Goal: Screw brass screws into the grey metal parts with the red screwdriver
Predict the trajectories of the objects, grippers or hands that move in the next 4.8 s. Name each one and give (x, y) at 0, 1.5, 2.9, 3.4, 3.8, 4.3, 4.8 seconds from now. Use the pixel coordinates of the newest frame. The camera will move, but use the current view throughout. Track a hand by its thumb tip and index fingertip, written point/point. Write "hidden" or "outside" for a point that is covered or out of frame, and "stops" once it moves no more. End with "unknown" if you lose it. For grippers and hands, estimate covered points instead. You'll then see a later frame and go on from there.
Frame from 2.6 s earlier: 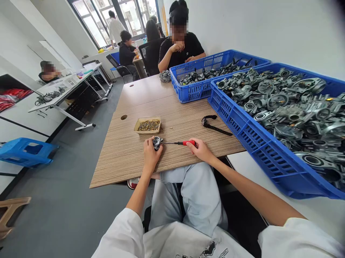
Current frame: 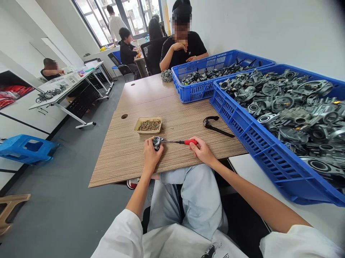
right hand: (189, 142)/(188, 143) (192, 149)/(183, 144) (192, 149)/(183, 144) (191, 149)/(183, 143) (190, 148)/(183, 143) (187, 150)/(184, 145) (187, 148)/(188, 151)

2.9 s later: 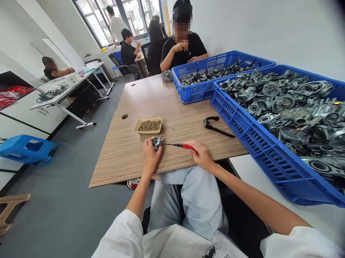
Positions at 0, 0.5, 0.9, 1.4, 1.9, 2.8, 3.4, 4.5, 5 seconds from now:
right hand: (192, 150)/(183, 144) (191, 150)/(183, 144) (191, 149)/(183, 143) (187, 150)/(184, 146) (187, 148)/(188, 152) (187, 146)/(190, 153) stops

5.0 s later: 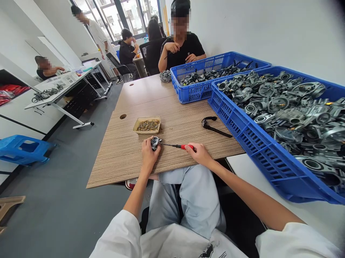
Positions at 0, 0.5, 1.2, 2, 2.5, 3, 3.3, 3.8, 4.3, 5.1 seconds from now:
right hand: (185, 146)/(190, 153) (185, 146)/(188, 153) (185, 146)/(188, 153) (187, 144)/(188, 149) (185, 147)/(184, 145) (185, 147)/(184, 144) (186, 147)/(183, 143) (186, 147)/(184, 143) (186, 147)/(184, 144) (185, 147)/(185, 147)

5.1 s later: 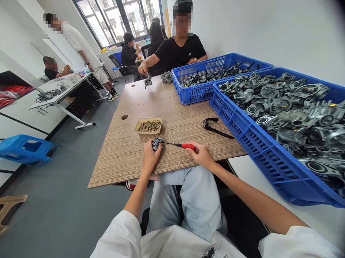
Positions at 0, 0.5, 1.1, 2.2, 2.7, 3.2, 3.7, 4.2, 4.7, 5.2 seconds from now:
left hand: (160, 144)/(157, 144) (160, 144)/(157, 144) (160, 144)/(157, 145) (158, 142)/(156, 139) (165, 146)/(158, 136) stops
right hand: (187, 148)/(186, 148) (186, 147)/(186, 149) (186, 149)/(183, 145) (189, 144)/(189, 149) (191, 141)/(191, 146) (190, 143)/(191, 151) (189, 144)/(190, 153) (188, 145)/(190, 153) (188, 145)/(191, 155) (186, 147)/(194, 155)

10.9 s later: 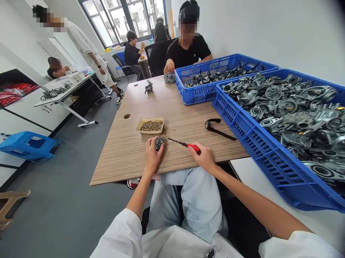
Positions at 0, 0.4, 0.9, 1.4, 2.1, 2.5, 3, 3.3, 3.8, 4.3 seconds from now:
left hand: (162, 144)/(159, 137) (154, 140)/(153, 138) (155, 140)/(155, 137) (163, 145)/(159, 138) (160, 145)/(157, 136) stops
right hand: (189, 147)/(190, 149) (189, 148)/(190, 150) (189, 148)/(190, 151) (191, 145)/(195, 156) (188, 151)/(186, 147) (188, 152)/(185, 147) (189, 152)/(185, 147) (189, 152)/(185, 147) (188, 151)/(188, 151) (189, 152)/(186, 148)

